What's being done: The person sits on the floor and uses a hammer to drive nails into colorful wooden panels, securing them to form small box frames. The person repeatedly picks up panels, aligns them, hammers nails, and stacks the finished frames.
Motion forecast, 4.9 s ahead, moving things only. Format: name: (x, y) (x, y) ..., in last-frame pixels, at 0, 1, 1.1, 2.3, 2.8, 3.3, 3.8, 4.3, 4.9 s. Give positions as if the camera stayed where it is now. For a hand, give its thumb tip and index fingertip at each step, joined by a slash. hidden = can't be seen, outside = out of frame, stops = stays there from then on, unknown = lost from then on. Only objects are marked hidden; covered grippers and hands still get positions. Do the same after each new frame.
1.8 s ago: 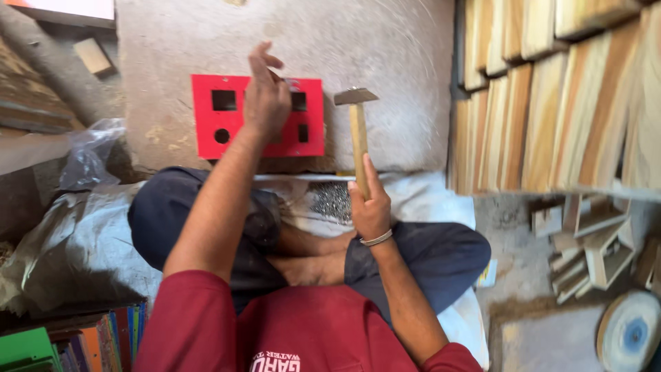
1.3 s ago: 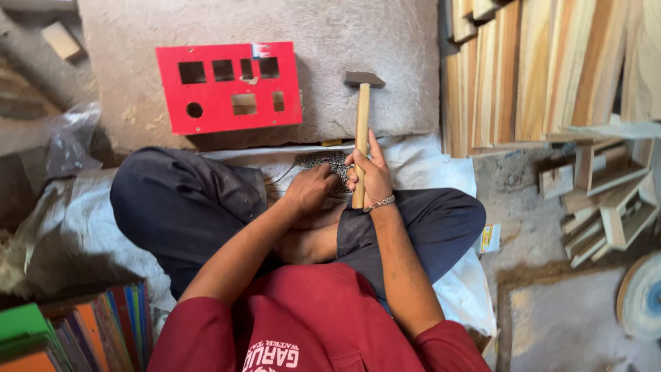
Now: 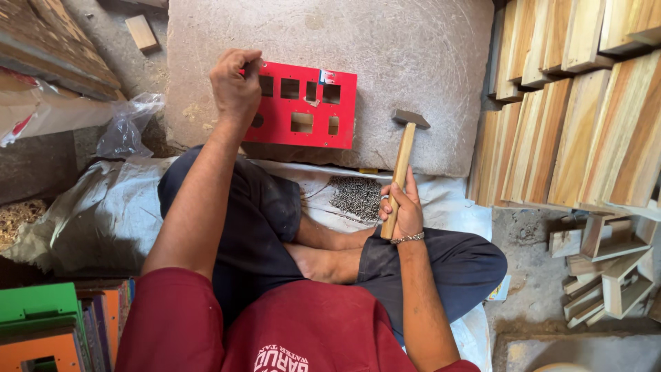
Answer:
hammer with wooden handle: (403, 163) (304, 96) (302, 93) (308, 98) (307, 100) (294, 92) (296, 88) (311, 91) (309, 98)
left hand: (258, 58)/(260, 54) (263, 63)/(250, 33) (262, 63)/(243, 31) (266, 70)/(259, 46) (263, 63)/(265, 60) (263, 64)/(241, 31) (262, 63)/(231, 29) (259, 66)/(248, 33) (261, 64)/(262, 59)
right hand: (396, 184)/(407, 163) (312, 147)/(316, 110) (312, 143)/(316, 107) (312, 145)/(321, 111) (311, 148)/(319, 114) (306, 141)/(307, 105) (308, 138)/(310, 102) (314, 141)/(323, 108) (313, 146)/(321, 113)

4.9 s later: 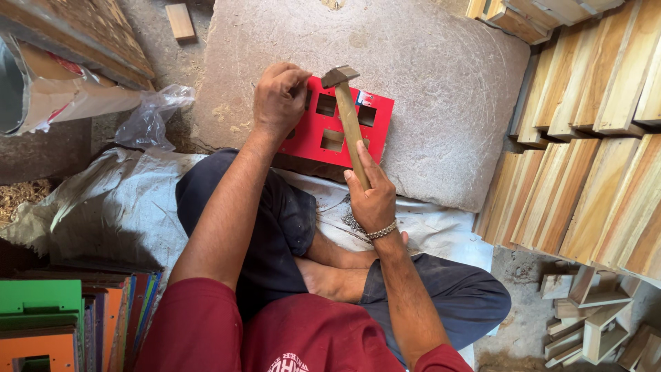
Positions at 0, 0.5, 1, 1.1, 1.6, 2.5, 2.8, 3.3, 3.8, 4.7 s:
hammer with wooden handle: (350, 124) (340, 114) (344, 119) (344, 119) (343, 121) (338, 113) (342, 114) (326, 116) (347, 98) (395, 196)
left hand: (303, 79)/(305, 75) (303, 78)/(282, 43) (299, 81)/(295, 46) (302, 82)/(303, 60) (305, 84)/(307, 80) (300, 76)/(286, 34) (293, 78)/(278, 33) (282, 80)/(273, 47) (282, 79)/(274, 48) (319, 115)/(281, 80)
right hand: (346, 172)/(361, 141) (342, 165)/(352, 132) (343, 168)/(356, 134) (342, 168)/(356, 135) (342, 169)/(354, 136) (342, 164)/(351, 131) (341, 163)/(355, 127) (332, 157)/(335, 121) (344, 153)/(357, 119) (380, 216)/(411, 191)

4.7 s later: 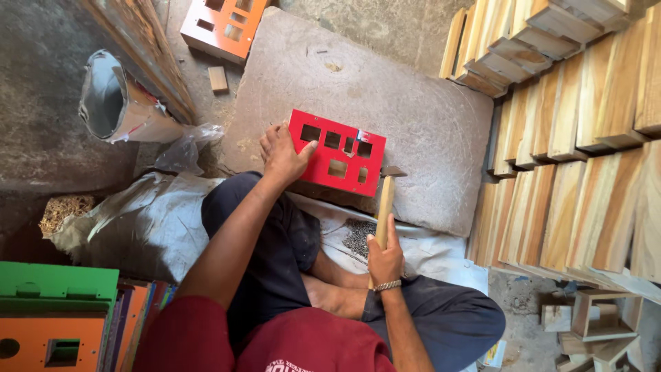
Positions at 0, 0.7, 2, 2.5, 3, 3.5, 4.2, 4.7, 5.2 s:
hammer with wooden handle: (384, 215) (394, 221) (402, 190) hidden hidden hidden (381, 188) (389, 185) (391, 184)
wooden box with red cut-out panel: (334, 153) (330, 163) hidden hidden hidden hidden outside stops
left hand: (316, 148)/(286, 122) (312, 198)/(321, 146) unknown
right hand: (372, 234)/(397, 210) (385, 238)/(396, 218) (389, 204)/(412, 189) (386, 203)/(397, 207) (390, 204)/(400, 206) (384, 204)/(398, 200) (364, 215)/(393, 191) (382, 206)/(409, 188) (382, 209)/(407, 192)

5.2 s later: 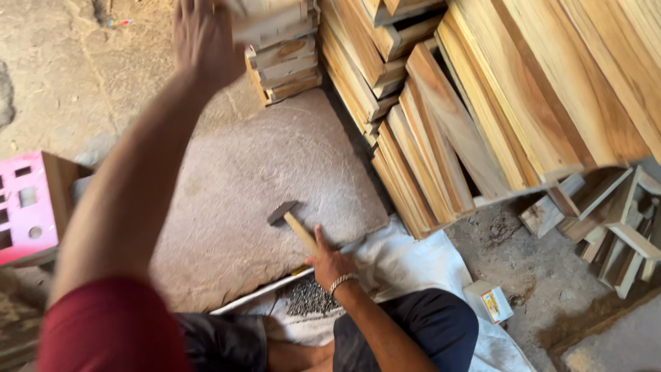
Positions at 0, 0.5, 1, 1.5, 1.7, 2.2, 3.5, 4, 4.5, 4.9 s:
hammer with wooden handle: (303, 234) (300, 239) (312, 277) (314, 281) (341, 235) (304, 281) (337, 257) (339, 223) (333, 226) (347, 218)
open plain wooden box frame: (263, 14) (165, 273) (192, 258) (192, 276) (195, 277) (191, 285) (251, 240) (232, 273) stops
left hand: (243, 43)/outside (231, 269)/(213, 273) (183, 230)/(174, 224) (197, 261)/(189, 247) (201, 267)/(196, 262) (205, 268)/(184, 249) (226, 256)/(227, 248) outside outside outside
right hand: (310, 261)/(323, 228) (302, 269)/(316, 233) (308, 299)/(301, 286) (305, 306)/(315, 264) (318, 317)/(345, 277) (299, 334)/(307, 294) (321, 297)/(336, 257) (331, 258)/(342, 227) (328, 265)/(338, 233) (346, 260)/(356, 229)

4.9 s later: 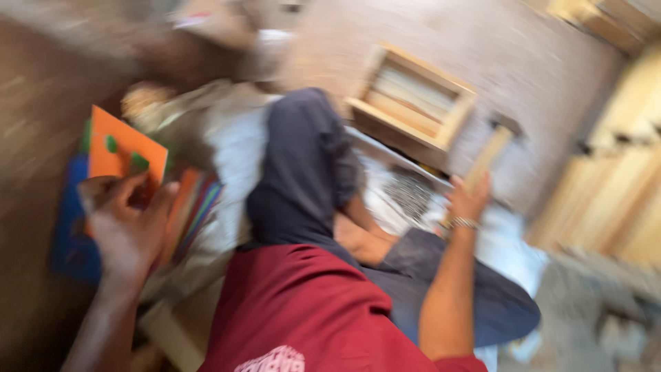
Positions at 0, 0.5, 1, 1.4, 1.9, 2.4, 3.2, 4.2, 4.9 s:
hammer with wooden handle: (485, 160) (482, 151) (486, 147) (486, 147) (486, 147) (486, 147) (486, 147) (478, 148) (480, 148)
open plain wooden box frame: (411, 100) (411, 100) (408, 93) (407, 97) (410, 92) (410, 92) (413, 86) (422, 86) (422, 86)
orange cut-out panel: (126, 165) (414, 73) (415, 78) (414, 80) (414, 76) (414, 77) (416, 76) stops
left hand: (176, 190)/(149, 182) (422, 121)/(425, 115) (378, 61)/(368, 44) (375, 43)/(376, 25) (382, 39)/(390, 32) (383, 38)/(389, 32) (372, 57)/(364, 64) (404, 188)/(403, 188) (447, 63)/(453, 55)
right hand: (455, 183)/(486, 173) (458, 168)/(495, 160) (427, 139)/(461, 119) (426, 133)/(444, 117) (425, 132)/(437, 115) (424, 131)/(438, 117) (428, 122)/(453, 116) (451, 176)/(478, 175) (447, 174)/(468, 172)

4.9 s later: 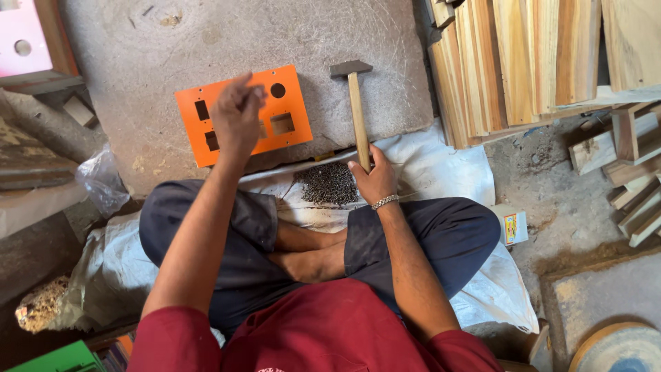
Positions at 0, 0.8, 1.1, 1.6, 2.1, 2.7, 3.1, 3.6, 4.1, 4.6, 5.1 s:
hammer with wooden handle: (358, 119) (360, 119) (360, 118) (321, 104) (316, 105) (317, 104) (319, 100) (443, 41) (354, 86) (359, 128) (367, 132)
left hand: (257, 93)/(256, 82) (282, 73)/(282, 72) (284, 75)/(285, 73) (282, 78)/(264, 41) (283, 80)/(255, 39) (285, 80)/(251, 39) (285, 80)/(250, 40) (267, 84)/(247, 40) (268, 84)/(253, 45) (271, 78)/(257, 44) (330, 206)/(330, 203)
right hand: (351, 164)/(367, 146) (360, 151)/(354, 143) (355, 150)/(360, 129) (332, 154)/(336, 123) (331, 154)/(334, 124) (331, 152)/(333, 122) (333, 153)/(336, 124) (369, 128)/(378, 122) (332, 152)/(335, 124) (356, 163)/(371, 129) (362, 162)/(372, 139)

